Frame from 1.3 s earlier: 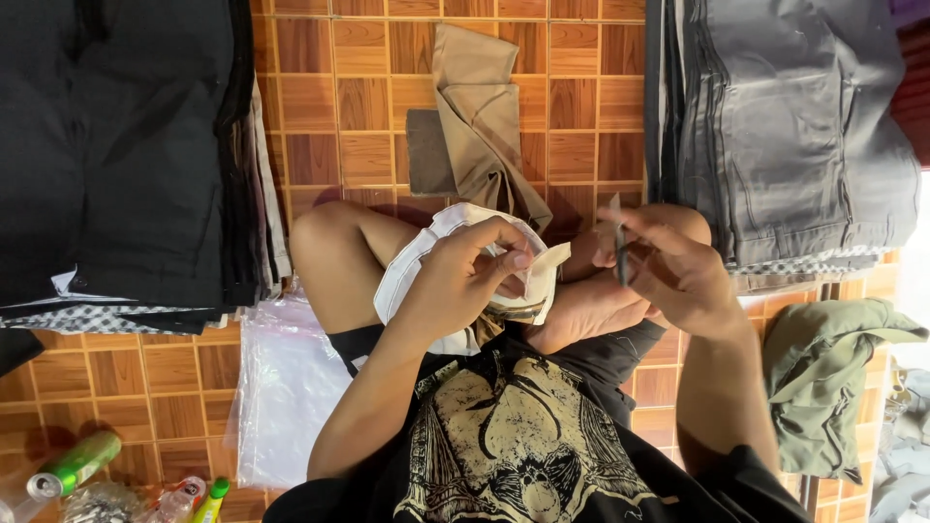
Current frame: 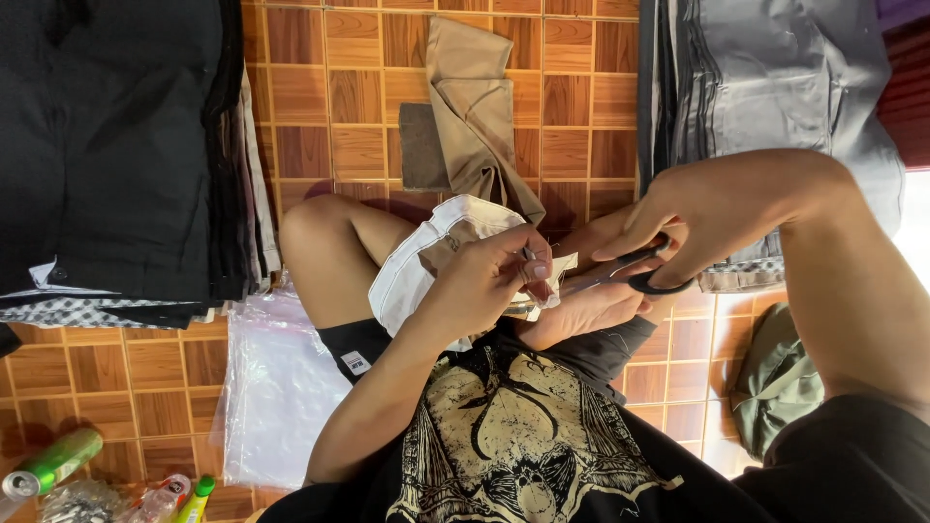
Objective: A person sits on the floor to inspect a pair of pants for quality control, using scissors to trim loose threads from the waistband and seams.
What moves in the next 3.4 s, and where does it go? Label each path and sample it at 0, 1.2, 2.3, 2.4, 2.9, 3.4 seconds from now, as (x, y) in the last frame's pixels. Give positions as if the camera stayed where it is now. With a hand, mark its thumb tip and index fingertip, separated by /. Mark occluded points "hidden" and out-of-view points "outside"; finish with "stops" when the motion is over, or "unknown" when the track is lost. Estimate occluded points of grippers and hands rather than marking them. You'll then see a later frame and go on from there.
khaki pants with white lining: (471, 230) (467, 229) (470, 220) (471, 217) (484, 211) (494, 200)
black-handled scissors: (622, 269) (610, 217) (558, 191) (571, 181) (554, 161) (563, 185)
left hand: (543, 275)/(544, 271) (523, 264)/(526, 265) (251, 299)/(252, 311) (264, 333)/(261, 337) (400, 235)/(419, 221) (517, 228)/(519, 242)
right hand: (663, 298)/(614, 262) (641, 237)/(593, 230) (551, 220)/(559, 228) (560, 210)/(578, 230) (581, 193)/(582, 222) (582, 226)/(583, 247)

